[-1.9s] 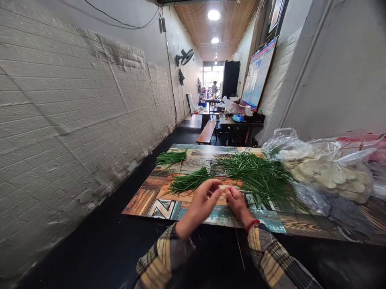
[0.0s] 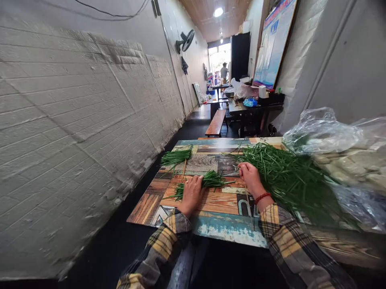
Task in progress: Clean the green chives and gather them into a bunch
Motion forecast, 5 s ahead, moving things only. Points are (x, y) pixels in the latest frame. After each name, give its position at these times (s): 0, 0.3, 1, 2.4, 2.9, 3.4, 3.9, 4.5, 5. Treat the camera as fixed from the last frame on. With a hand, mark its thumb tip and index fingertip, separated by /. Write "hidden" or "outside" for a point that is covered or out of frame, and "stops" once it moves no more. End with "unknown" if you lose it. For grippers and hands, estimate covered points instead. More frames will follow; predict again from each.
bunch of cut green chives: (201, 183) (207, 172) (201, 170) stops
thin bamboo skewer: (250, 193) (250, 193) hidden (242, 190) (240, 201) (238, 199) hidden hidden (238, 199)
left hand: (203, 188)/(203, 178) (210, 174)/(210, 167) (217, 173)/(221, 168) (218, 178)/(222, 178) (217, 171)/(219, 174) stops
right hand: (240, 164)/(238, 168) (240, 163)/(237, 167) (233, 180)/(234, 183) (222, 174)/(225, 180) (226, 169)/(224, 168) (226, 171)/(225, 168) (222, 178)/(219, 175) stops

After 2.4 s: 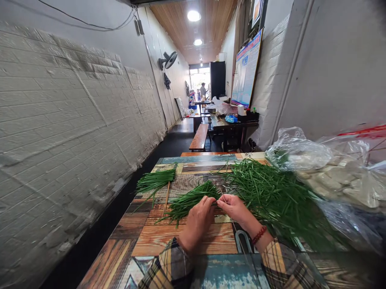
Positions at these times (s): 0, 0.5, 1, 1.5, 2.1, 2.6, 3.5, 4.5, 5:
thin bamboo skewer: (240, 221) (240, 237) (237, 234) hidden hidden (237, 234) (241, 237) (248, 231) (247, 232)
left hand: (211, 207)/(215, 207) (210, 199)/(212, 202) (211, 201)/(210, 203) (210, 201)/(211, 203) (211, 202)/(212, 202) (209, 202)/(212, 202) (209, 203)/(211, 205) (207, 202)/(211, 202) (213, 207)/(215, 211)
right hand: (215, 202)/(219, 208) (220, 196)/(216, 193) (220, 198)/(218, 193) (216, 207)/(211, 203) (216, 208)/(211, 204) (215, 207)/(212, 205) (214, 207)/(214, 200) (223, 201)/(222, 199) (221, 201)/(220, 202)

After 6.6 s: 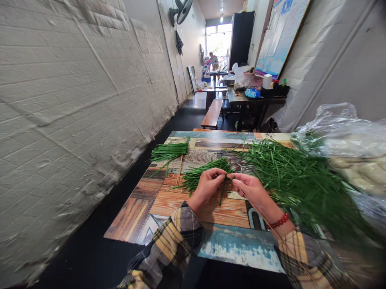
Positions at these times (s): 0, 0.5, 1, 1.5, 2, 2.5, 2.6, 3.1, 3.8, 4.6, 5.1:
few green chive strands: (223, 190) (224, 190) (227, 183) (225, 185) (225, 185) (226, 180) (227, 180) (230, 177) (229, 178) (230, 190) (226, 188)
left hand: (227, 175)/(228, 176) (225, 177)/(228, 177) (229, 180)/(232, 182) (218, 174)/(221, 172) (217, 171)/(218, 174) (223, 170)/(225, 170) (226, 171)/(226, 173) (227, 174)/(226, 177) (226, 171)/(226, 168) (224, 172)/(226, 170) (228, 173)/(227, 175)
right hand: (231, 181)/(227, 177) (232, 179)/(231, 171) (232, 180)/(231, 174) (233, 179)/(230, 177) (232, 180)/(230, 178) (234, 177)/(230, 174) (234, 177)/(230, 173) (236, 176)/(232, 171) (239, 173)/(236, 169) (235, 177)/(231, 173) (232, 179)/(228, 175)

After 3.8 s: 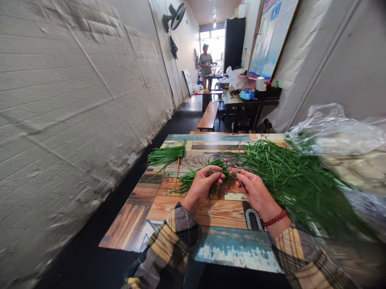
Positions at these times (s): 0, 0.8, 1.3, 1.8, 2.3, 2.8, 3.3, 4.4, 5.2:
few green chive strands: (226, 180) (227, 192) (223, 190) (221, 190) (220, 190) (224, 186) hidden (225, 184) (221, 190)
left hand: (222, 173)/(222, 170) (220, 175)/(223, 172) (224, 175)/(224, 177) (224, 175)/(224, 177) (224, 176)/(226, 178) (226, 178)/(227, 181) (229, 178)/(231, 187) (227, 179)/(229, 186) (212, 169)/(215, 170)
right hand: (235, 175)/(233, 171) (231, 179)/(228, 175) (229, 181)/(224, 177) (229, 182)/(224, 177) (229, 182)/(228, 171) (229, 182)/(228, 174) (228, 180)/(229, 173) (228, 181)/(229, 179) (229, 180)/(229, 183)

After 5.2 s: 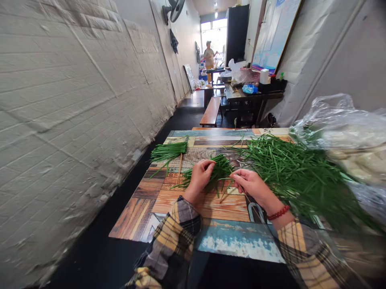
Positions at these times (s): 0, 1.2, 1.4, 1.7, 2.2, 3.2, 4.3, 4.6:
left hand: (214, 164)/(217, 165) (214, 168)/(217, 171) (216, 166)/(216, 167) (214, 160)/(211, 163) (223, 167)/(219, 167) (229, 175)/(229, 178) (225, 170)/(224, 171) (224, 171)/(224, 172)
right hand: (231, 174)/(231, 178) (232, 172)/(232, 176) (232, 172)/(231, 176) (231, 173)/(230, 175) (233, 171)/(231, 172) (232, 173)/(230, 174) (230, 178)/(224, 172) (229, 178)/(224, 172)

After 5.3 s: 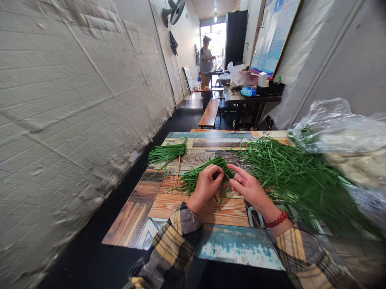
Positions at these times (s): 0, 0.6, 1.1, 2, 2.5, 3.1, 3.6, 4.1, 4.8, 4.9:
thin bamboo skewer: (249, 209) (252, 216) (251, 216) (252, 214) (252, 211) (253, 209) (251, 210) (261, 209) (253, 208) (252, 208)
few green chive strands: (223, 190) (223, 191) (222, 192) (222, 190) (223, 185) (223, 185) (222, 198) (230, 185) (227, 185) (227, 190)
left hand: (222, 174)/(224, 177) (227, 179)/(231, 181) (221, 179)/(220, 177) (218, 176)/(219, 177) (221, 173)/(222, 173) (222, 169)/(219, 176) (213, 169)/(212, 175) (225, 187)/(222, 191) (225, 176)/(227, 179) (222, 175)/(225, 176)
right hand: (229, 180)/(227, 166) (229, 180)/(229, 175) (227, 184)/(227, 181) (229, 182)/(227, 179) (232, 178)/(228, 172) (233, 177)/(229, 171) (228, 187)/(223, 181) (242, 174)/(236, 168) (235, 176)/(230, 172) (235, 177)/(230, 172)

